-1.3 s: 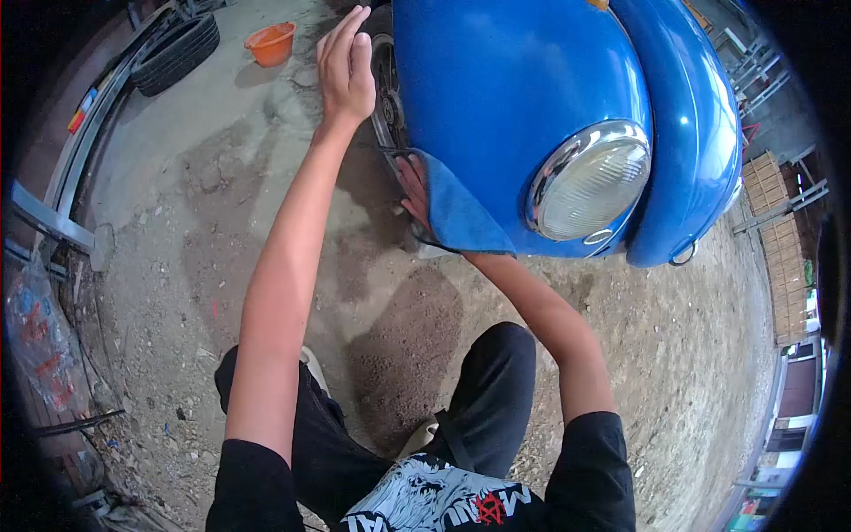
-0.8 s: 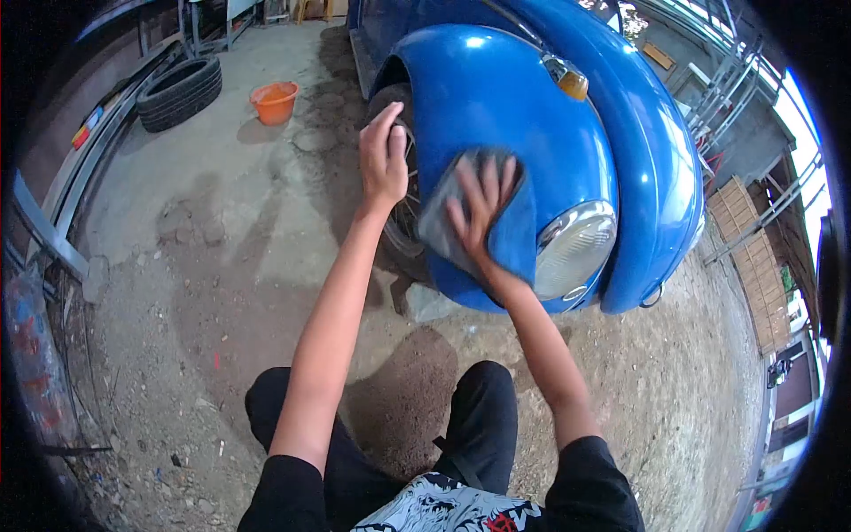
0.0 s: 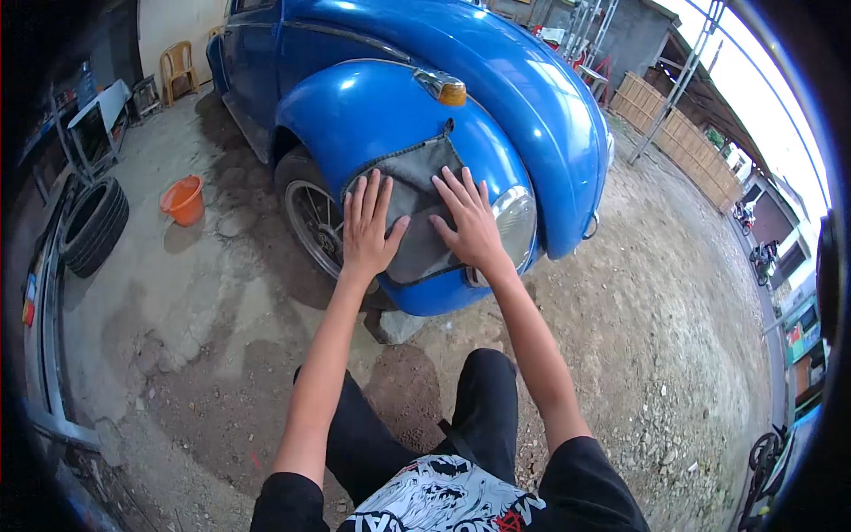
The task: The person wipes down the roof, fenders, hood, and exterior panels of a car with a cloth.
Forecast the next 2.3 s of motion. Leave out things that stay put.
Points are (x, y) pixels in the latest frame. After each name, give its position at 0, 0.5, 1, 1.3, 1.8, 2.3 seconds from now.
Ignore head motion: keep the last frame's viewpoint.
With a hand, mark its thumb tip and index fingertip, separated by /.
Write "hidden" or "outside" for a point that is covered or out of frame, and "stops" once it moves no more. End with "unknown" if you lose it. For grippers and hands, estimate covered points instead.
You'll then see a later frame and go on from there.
gray and blue microfiber cloth: (415, 207) (422, 212) (434, 236) (425, 238) (401, 253) (404, 259)
left hand: (407, 218)/(389, 179) (404, 239)/(388, 204) (394, 236)/(390, 220) (382, 226)/(373, 214) (364, 255)/(357, 251) (360, 269)/(359, 264)
right hand: (437, 217)/(437, 177) (451, 214)/(448, 182) (482, 216)/(478, 202) (477, 189)/(477, 167) (410, 224)/(412, 202) (395, 255)/(430, 226)

